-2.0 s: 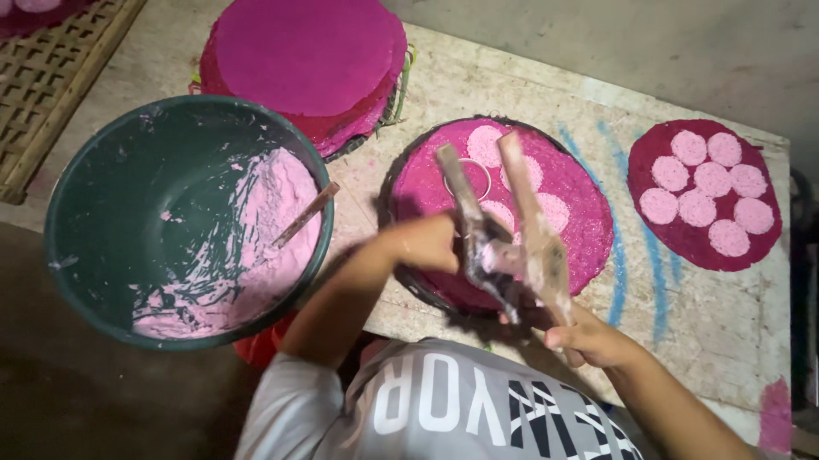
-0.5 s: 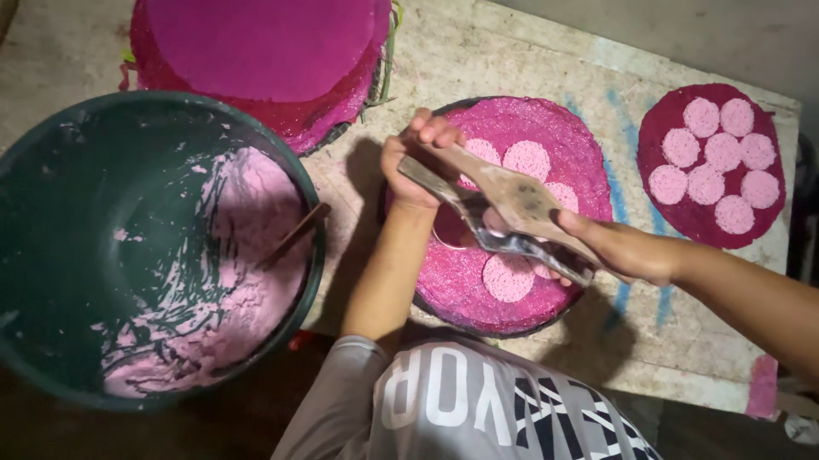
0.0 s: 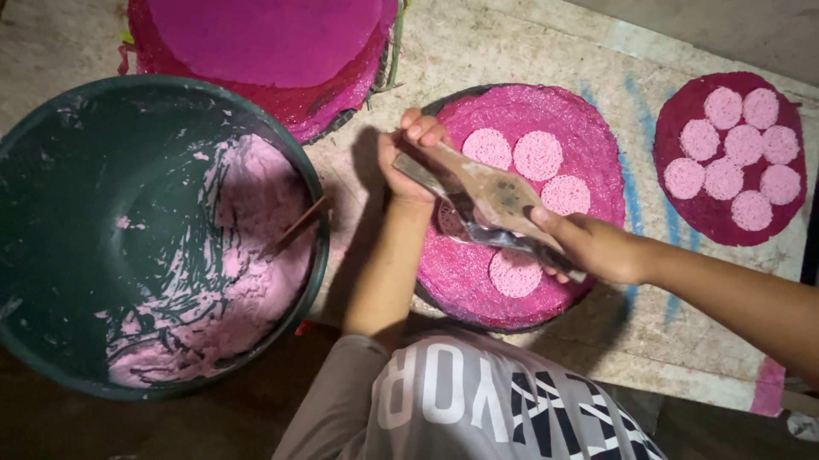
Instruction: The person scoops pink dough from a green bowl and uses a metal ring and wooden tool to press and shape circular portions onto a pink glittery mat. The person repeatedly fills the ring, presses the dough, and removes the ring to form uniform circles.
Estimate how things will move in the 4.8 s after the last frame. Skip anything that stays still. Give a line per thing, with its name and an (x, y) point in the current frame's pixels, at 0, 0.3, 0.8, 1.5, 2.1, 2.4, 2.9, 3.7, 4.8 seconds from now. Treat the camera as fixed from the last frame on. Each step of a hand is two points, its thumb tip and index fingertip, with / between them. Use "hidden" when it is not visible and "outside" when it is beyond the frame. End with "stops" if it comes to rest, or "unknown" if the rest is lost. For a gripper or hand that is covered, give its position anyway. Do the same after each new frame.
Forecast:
wooden dough press with brass nozzle: (493, 207) (489, 186) (495, 200) (504, 185) (743, 240) (753, 264) (674, 246) (517, 236) (511, 232)
thin metal ring: (461, 217) (461, 217) (461, 217) (461, 217) (529, 223) (527, 278) (514, 272) stops
round pink glittery mat: (518, 204) (518, 204) (518, 204) (518, 204) (518, 204) (518, 204) (529, 201) (535, 193) (535, 193)
round black tray: (513, 208) (513, 208) (513, 208) (513, 208) (513, 208) (513, 208) (527, 207) (540, 210) (540, 210)
left hand: (384, 137)/(404, 127) (387, 116)/(408, 112) (401, 121)/(417, 118) (414, 123)/(452, 101) (490, 253)/(517, 178) (495, 296)/(517, 226) (431, 247)/(412, 211) (384, 171)/(419, 177) (398, 169)/(419, 182)
right hand: (537, 210)/(543, 270) (532, 205)/(542, 236) (538, 206)/(545, 254) (556, 235)/(523, 222) (761, 319)/(666, 266) (772, 343)/(679, 281) (722, 304)/(628, 282) (556, 222)/(574, 265) (547, 223)/(563, 253)

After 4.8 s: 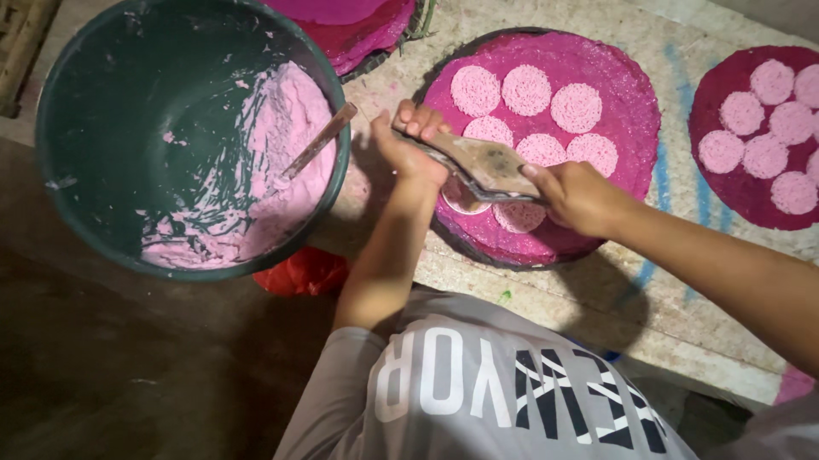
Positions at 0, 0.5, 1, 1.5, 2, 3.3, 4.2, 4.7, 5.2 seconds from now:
wooden dough press with brass nozzle: (481, 166) (487, 149) (512, 157) (602, 169) (398, 25) (331, 15) stops
thin metal ring: (467, 189) (467, 189) (467, 189) (472, 217) (351, 241) hidden (548, 285) (548, 285) (410, 228)
round pink glittery mat: (537, 147) (537, 147) (537, 147) (537, 147) (537, 147) (503, 152) (683, 200) (709, 229) (725, 220)
left hand: (383, 104)/(403, 119) (390, 88)/(410, 103) (427, 167)/(442, 156) (477, 238)/(449, 171) (381, 256)/(334, 202) (416, 154)/(413, 121) (705, 140)/(726, 129) (719, 163)/(735, 146) (402, 219)/(390, 202)
right hand: (526, 167)/(543, 204) (532, 157)/(536, 178) (563, 178)/(560, 205) (628, 222)/(577, 231) (428, 102)/(440, 95) (619, 162)/(627, 162) outside outside (606, 201)/(607, 195)

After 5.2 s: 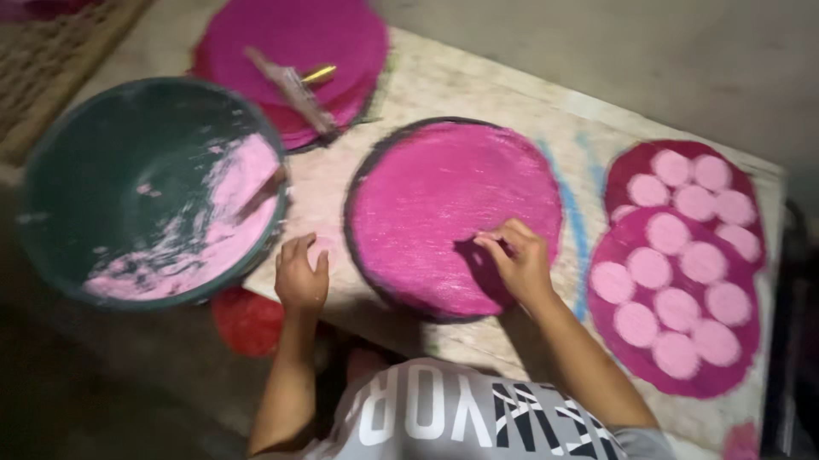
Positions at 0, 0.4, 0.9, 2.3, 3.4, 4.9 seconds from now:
wooden dough press with brass nozzle: (297, 92) (298, 96) (303, 41) (139, 272) (98, 278) (69, 226)
thin metal ring: (320, 253) (323, 264) (366, 227) hidden (254, 255) (254, 255)
flat wooden spatula: (260, 195) (260, 195) (260, 195) (260, 195) (227, 164) (168, 207)
left hand: (327, 254)/(318, 239) (310, 267)/(302, 264) (345, 224)/(341, 220) (43, 274)/(74, 268) (109, 302)/(101, 295) (22, 237)/outside
right hand: (480, 242)/(481, 237) (329, 133)/(333, 111) (313, 90)/(329, 70) (187, 257)/(205, 236) (228, 174)/(239, 165) (175, 199)/(180, 209)

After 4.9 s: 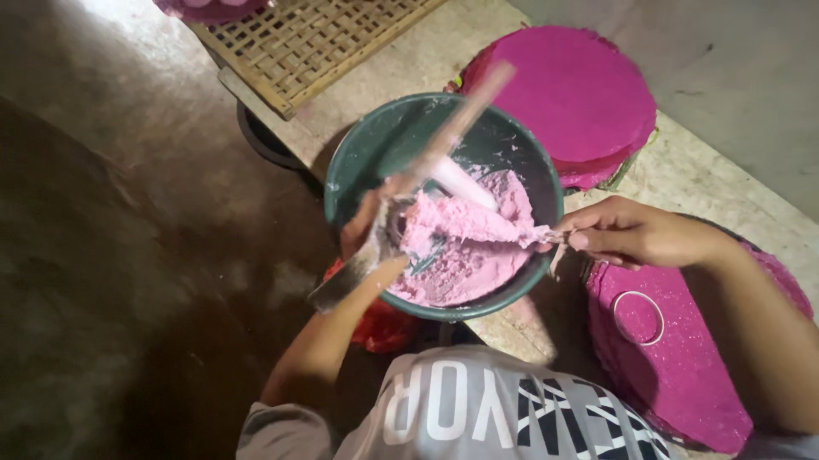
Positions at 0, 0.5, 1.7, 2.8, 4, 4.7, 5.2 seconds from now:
wooden dough press with brass nozzle: (403, 211) (427, 243) (416, 233) (426, 215) (379, 174) (392, 162) (384, 182)
flat wooden spatula: (518, 234) (572, 254) (570, 245) (589, 230) (445, 235) (482, 217) (504, 246)
left hand: (416, 223)/(400, 174) (440, 256)/(444, 236) (422, 241)/(417, 210) (437, 221)/(441, 199) (384, 181)/(370, 159) (396, 171)/(367, 125) (400, 215)/(401, 192)
right hand: (576, 244)/(553, 248) (501, 270)/(477, 242) (484, 262)/(461, 238) (506, 251)/(493, 232) (465, 262)/(450, 221) (510, 240)/(485, 210) (516, 255)/(498, 219)

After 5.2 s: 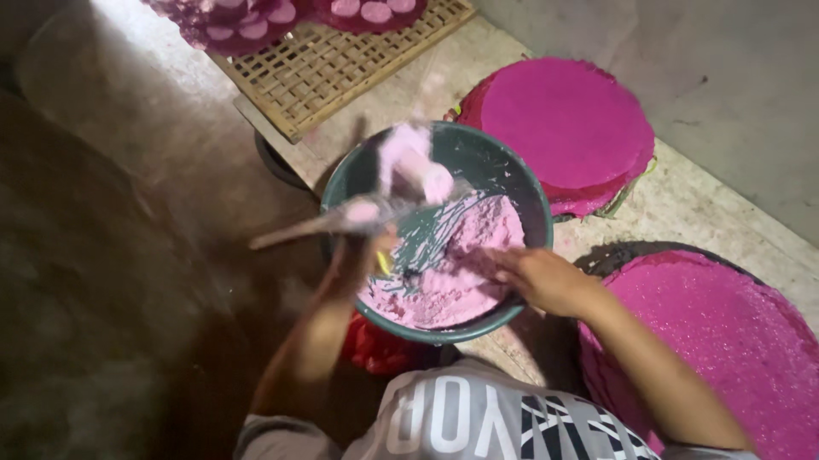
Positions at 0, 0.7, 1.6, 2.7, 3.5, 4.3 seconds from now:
wooden dough press with brass nozzle: (377, 198) (580, 381) (753, 398) (696, 312) (679, 312) outside
flat wooden spatula: (493, 262) (522, 261) stops
left hand: (392, 230)/(394, 207) (545, 391)/(568, 357) (674, 280)/(722, 269) (618, 230)/(632, 233) (606, 223)/(622, 229) (632, 380)/(657, 311)
right hand: (501, 270)/(486, 234) (680, 436)/(671, 402) (818, 433)/(744, 459) (749, 351)/(739, 389) (732, 342)/(734, 400) outside/(784, 402)

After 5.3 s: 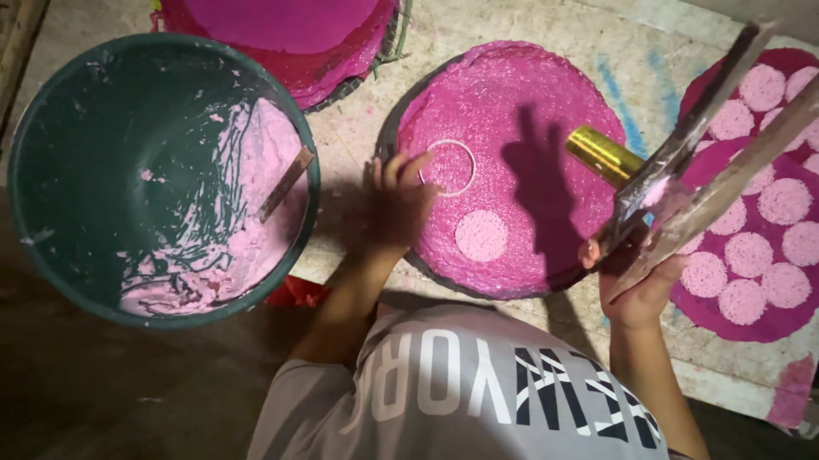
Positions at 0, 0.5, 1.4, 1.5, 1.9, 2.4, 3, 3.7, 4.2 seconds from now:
wooden dough press with brass nozzle: (665, 198) (541, 169) (453, 162) (451, 152) (441, 165) (453, 156) (463, 149) (558, 149) (609, 163)
thin metal ring: (447, 167) (443, 187) (443, 187) (443, 187) (443, 187) (443, 187) (443, 187) (444, 192) (451, 150)
left hand: (436, 197)/(438, 188) (431, 178)/(433, 138) (347, 112)/(370, 126) (347, 101)/(369, 116) (336, 102)/(361, 119) (344, 93)/(370, 110) (389, 128)/(429, 139) (434, 221)/(432, 155) (450, 191)/(444, 104)
right hand: (693, 264)/(621, 226) (591, 218)/(543, 238) (494, 163)/(520, 194) (493, 158)/(516, 182) (486, 169)/(506, 198) (495, 157)/(511, 182) (511, 167)/(520, 188) (589, 200)/(548, 205) (626, 221)/(576, 218)

